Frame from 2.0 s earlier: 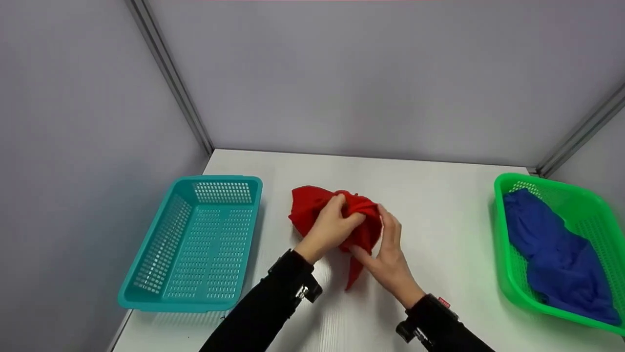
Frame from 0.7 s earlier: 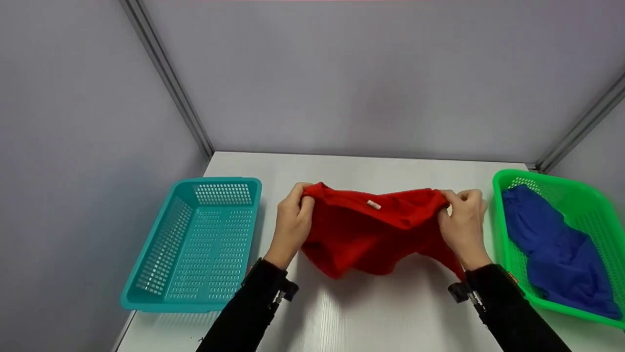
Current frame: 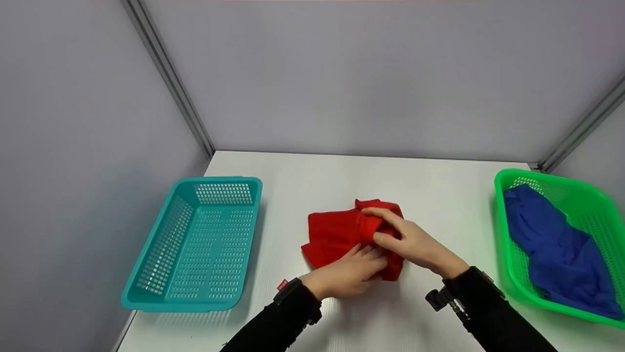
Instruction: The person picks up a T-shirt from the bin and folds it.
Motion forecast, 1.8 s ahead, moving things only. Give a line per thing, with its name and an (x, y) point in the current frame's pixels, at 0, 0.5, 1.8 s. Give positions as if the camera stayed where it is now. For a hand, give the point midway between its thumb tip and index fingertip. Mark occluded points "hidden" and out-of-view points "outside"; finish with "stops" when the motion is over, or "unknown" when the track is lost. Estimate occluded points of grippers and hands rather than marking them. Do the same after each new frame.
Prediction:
red T-shirt: (352, 233) (370, 245) (398, 252)
right hand: (367, 224) (392, 222) (467, 215)

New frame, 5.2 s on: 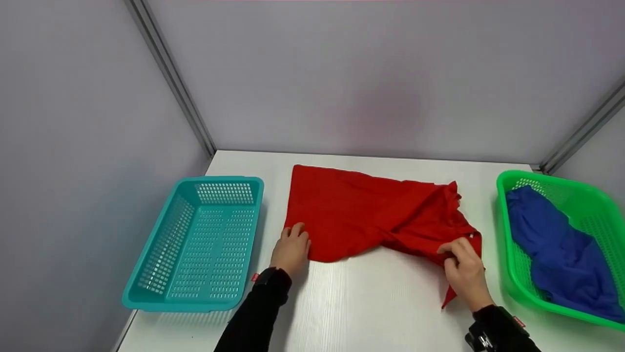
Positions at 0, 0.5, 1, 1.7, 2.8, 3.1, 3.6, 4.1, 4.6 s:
red T-shirt: (385, 215) (384, 220) (382, 224) (382, 228) (379, 241) (381, 233) (378, 230) (374, 223) (377, 221)
left hand: (308, 241) (297, 238) (298, 235) (295, 220) (282, 257) (305, 252) (290, 257) (279, 251) (261, 258)
right hand: (444, 256) (433, 278) (433, 283) (461, 279) (417, 296) (416, 273) (426, 265) (478, 234) (507, 260)

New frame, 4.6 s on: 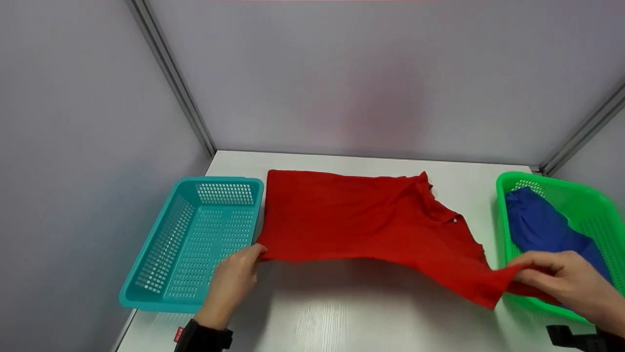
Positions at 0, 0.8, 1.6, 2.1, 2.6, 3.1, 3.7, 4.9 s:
red T-shirt: (376, 225) (372, 234) (369, 233) (366, 252) (364, 255) (363, 260) stops
left hand: (260, 260) (260, 243) (308, 267) (301, 291) (312, 277) (308, 281) (308, 283) (309, 288)
right hand: (506, 267) (461, 213) (435, 263) (457, 289) (431, 239) (423, 234) (442, 225) (430, 235)

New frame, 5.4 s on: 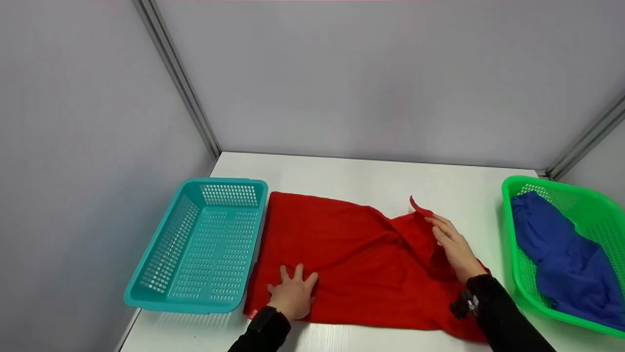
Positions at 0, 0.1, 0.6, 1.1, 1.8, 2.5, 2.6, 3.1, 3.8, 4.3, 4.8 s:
red T-shirt: (368, 267) (368, 268) (369, 274) (372, 271) (372, 271) (376, 276) stops
left hand: (312, 290) (312, 290) (315, 285) (317, 280) (308, 254) (294, 242) (294, 244) (289, 238) (282, 235) (278, 239) (279, 228)
right hand: (428, 224) (428, 233) (412, 257) (407, 255) (417, 257) (457, 251) (474, 238) (472, 253) (459, 275) (443, 292) (458, 255)

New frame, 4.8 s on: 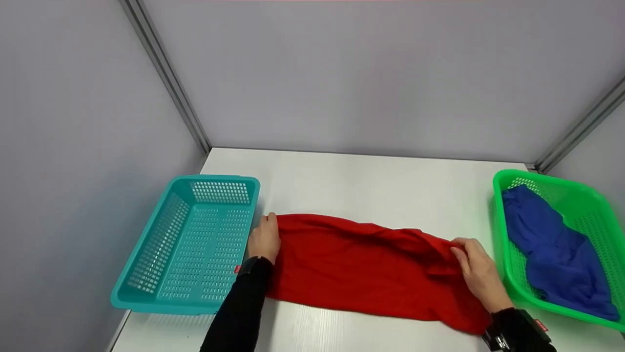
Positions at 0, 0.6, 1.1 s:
right hand: (451, 249) (454, 259) (462, 259)

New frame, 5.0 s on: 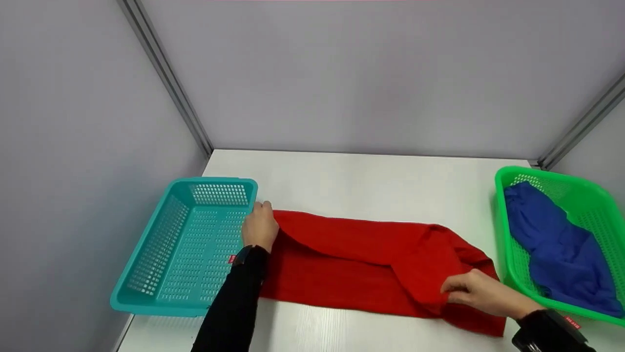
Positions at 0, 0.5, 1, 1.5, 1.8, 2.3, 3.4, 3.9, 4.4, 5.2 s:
red T-shirt: hidden (380, 266) (379, 266) (380, 266) (379, 265) (379, 265) (371, 254) (360, 245) (388, 241) (393, 237)

